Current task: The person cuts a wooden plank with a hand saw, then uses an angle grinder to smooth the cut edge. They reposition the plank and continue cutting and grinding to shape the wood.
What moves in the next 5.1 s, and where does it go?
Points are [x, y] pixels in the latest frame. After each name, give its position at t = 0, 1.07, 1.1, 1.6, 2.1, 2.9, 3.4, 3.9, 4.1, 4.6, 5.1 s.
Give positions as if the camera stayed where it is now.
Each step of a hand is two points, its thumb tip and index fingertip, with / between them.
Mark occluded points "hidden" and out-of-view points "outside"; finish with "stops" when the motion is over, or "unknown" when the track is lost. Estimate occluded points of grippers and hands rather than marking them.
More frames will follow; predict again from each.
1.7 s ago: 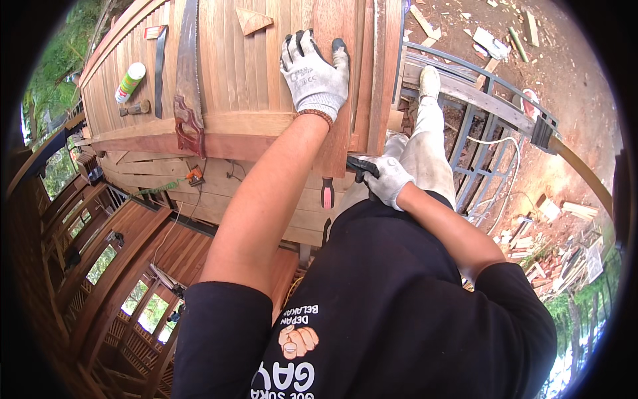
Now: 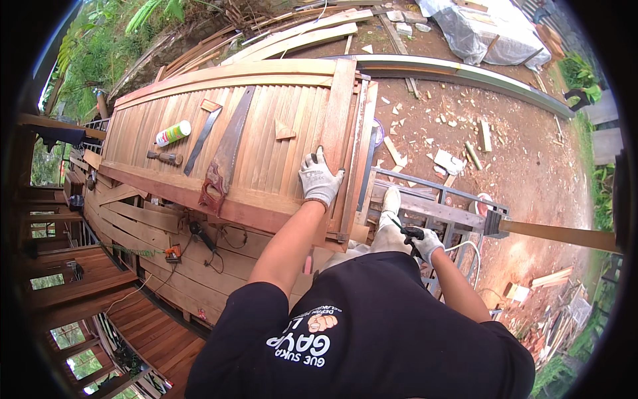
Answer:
long reddish wooden plank: [335, 135] [248, 217] [248, 220] [216, 304] [215, 320] [155, 278] [147, 253] [177, 187] [214, 175] [257, 168] [253, 176]
pencil: [397, 223] [333, 148] [327, 146] [291, 161] [269, 162] [200, 139] [203, 138] [276, 154] hidden hidden hidden
metal try square with orange handle: [204, 135] [204, 135] [204, 135] [204, 135] [204, 135] [214, 135] [216, 131] [254, 203] [284, 275] [304, 289] [264, 245]
left hand: [342, 170]/[316, 147] [247, 217]/[249, 212] [246, 223]/[248, 218] [222, 306]/[219, 300] [224, 318]/[221, 312] [170, 281]/[168, 278] [157, 256]/[157, 251] [194, 192]/[196, 184] [228, 179]/[232, 172] [265, 170]/[270, 168] [249, 243]/[269, 247]
right hand: [410, 239]/[404, 232] [354, 149]/[344, 146] [348, 148]/[338, 145] [318, 175]/[301, 171] [276, 183]/[275, 177] [214, 145]/[208, 140] [216, 139]/[212, 141] [267, 201]/[270, 187] [305, 274]/[314, 264] [336, 285]/[344, 279] [283, 217]/[290, 211]

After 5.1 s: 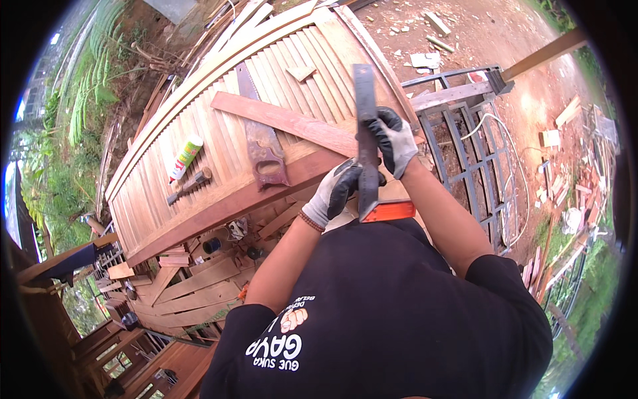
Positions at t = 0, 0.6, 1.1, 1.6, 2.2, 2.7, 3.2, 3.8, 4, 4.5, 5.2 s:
metal try square with orange handle: [368, 155] [344, 185] [354, 155] [358, 160] [354, 149] [352, 144] [348, 134] stops
left hand: [352, 166]/[369, 163] [342, 174]/[352, 172] [350, 155]/[329, 130] [354, 179]/[348, 141] [356, 177]/[345, 139] [354, 174]/[342, 136] [351, 170]/[342, 138] [347, 168]/[346, 140] stops
right hand: [364, 121]/[363, 118] [351, 226]/[354, 199] [361, 192]/[360, 187] [369, 206]/[366, 205] [367, 189]/[361, 191] [365, 183]/[360, 185] [357, 175]/[350, 175] stops

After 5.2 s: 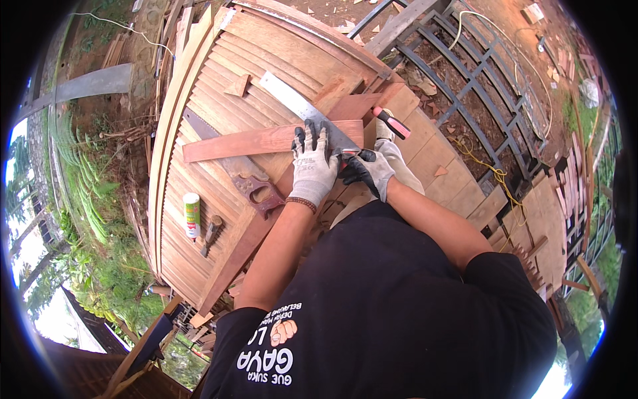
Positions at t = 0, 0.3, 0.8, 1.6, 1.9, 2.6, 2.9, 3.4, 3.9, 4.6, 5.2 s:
long reddish wooden plank: [272, 139] [272, 139] [272, 140] [260, 140] [257, 141] [256, 140] [254, 141] [243, 141] [243, 141] [237, 148] [237, 148]
pencil: hidden hidden hidden [375, 147] [374, 147] [353, 124] [347, 118] [383, 118] [391, 117] [343, 73] [292, 131]
metal try square with orange handle: [314, 119] [315, 118] [317, 117] [316, 112] [315, 112] [315, 109] [312, 109] [316, 107] [315, 107] [314, 118] [264, 181]
right hand: [345, 156]/[340, 156] [347, 155]/[341, 155] [357, 159]/[351, 161] [387, 162]/[389, 156] [383, 160]/[382, 148] [366, 137]/[361, 125] [362, 133]/[358, 123] [405, 142]/[391, 130] [404, 141]/[397, 132] [359, 94]/[350, 86] [318, 148]/[302, 146]

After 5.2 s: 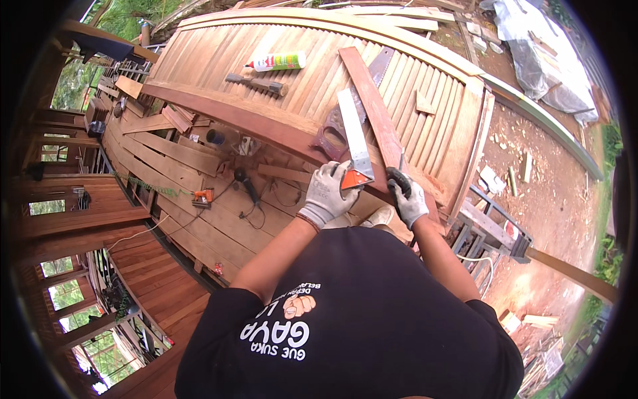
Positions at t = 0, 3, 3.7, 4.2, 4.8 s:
metal try square with orange handle: [355, 143] [406, 96] stops
short light-brown wooden plank: [284, 174] [284, 174] [284, 174] [281, 174] [233, 188]
left hand: [352, 190]/[346, 161] [240, 229]/[242, 229] [289, 258]/[282, 253] [279, 255]/[274, 253] [275, 244]/[274, 244]
right hand: [393, 186]/[390, 171] [301, 100]/[311, 74] [303, 214]/[309, 202] [309, 185]/[306, 169] [272, 208]/[269, 179]

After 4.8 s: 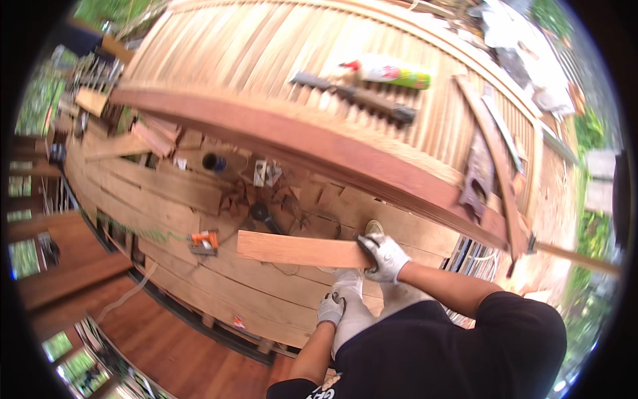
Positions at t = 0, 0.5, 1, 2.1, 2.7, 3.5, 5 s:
long reddish wooden plank: [497, 160] [497, 160] [497, 160] [497, 160] [496, 166] [457, 165] [371, 167]
short light-brown wooden plank: [306, 251] [365, 159] [361, 165] [361, 165] [361, 165] [361, 165] hidden
hand saw with wooden handle: [480, 165] [480, 165] [484, 151] [458, 108] [442, 111] stops
left hand: [341, 297]/[335, 295] [272, 275]/[269, 279] [334, 214]/[333, 207] [306, 254]/[304, 254] [321, 244]/[319, 246] [349, 176]/[342, 173] [348, 248]/[345, 240]
right hand: [368, 269]/[360, 233] [402, 192]/[410, 154] [444, 201]/[447, 171] [482, 133]/[474, 130] [492, 213]/[510, 200] [488, 238]/[503, 212] [391, 197]/[395, 152]

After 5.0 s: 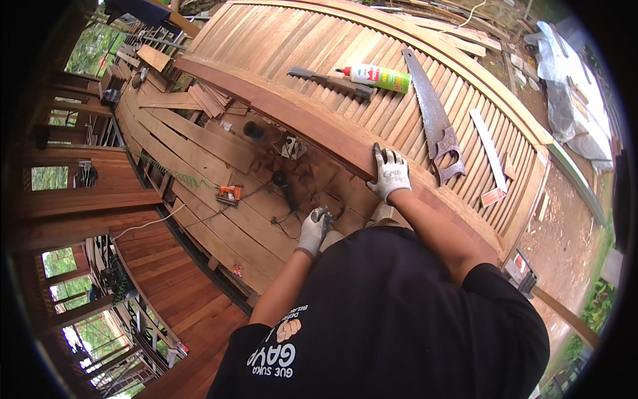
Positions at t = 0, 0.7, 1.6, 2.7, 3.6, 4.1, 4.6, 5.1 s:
long reddish wooden plank: [354, 152] [367, 165] [355, 147] hidden [345, 127] stops
black angle grinder: [285, 190] [285, 190] [285, 190] [290, 190] [308, 198] [469, 243] [491, 247] [475, 218]
left hand: [328, 215]/[329, 209] [336, 161]/[357, 133] [331, 168]/[327, 138] [298, 202]/[287, 204] [300, 239]/[302, 219] [425, 286]/[432, 258] [451, 281]/[452, 249] [397, 152]/[390, 142]
right hand: [368, 181]/[378, 145] [408, 212]/[425, 180] [405, 210]/[425, 179] [363, 248]/[363, 224] [296, 211]/[301, 195] [473, 263]/[461, 240] [498, 253]/[482, 239] [466, 219]/[473, 214]

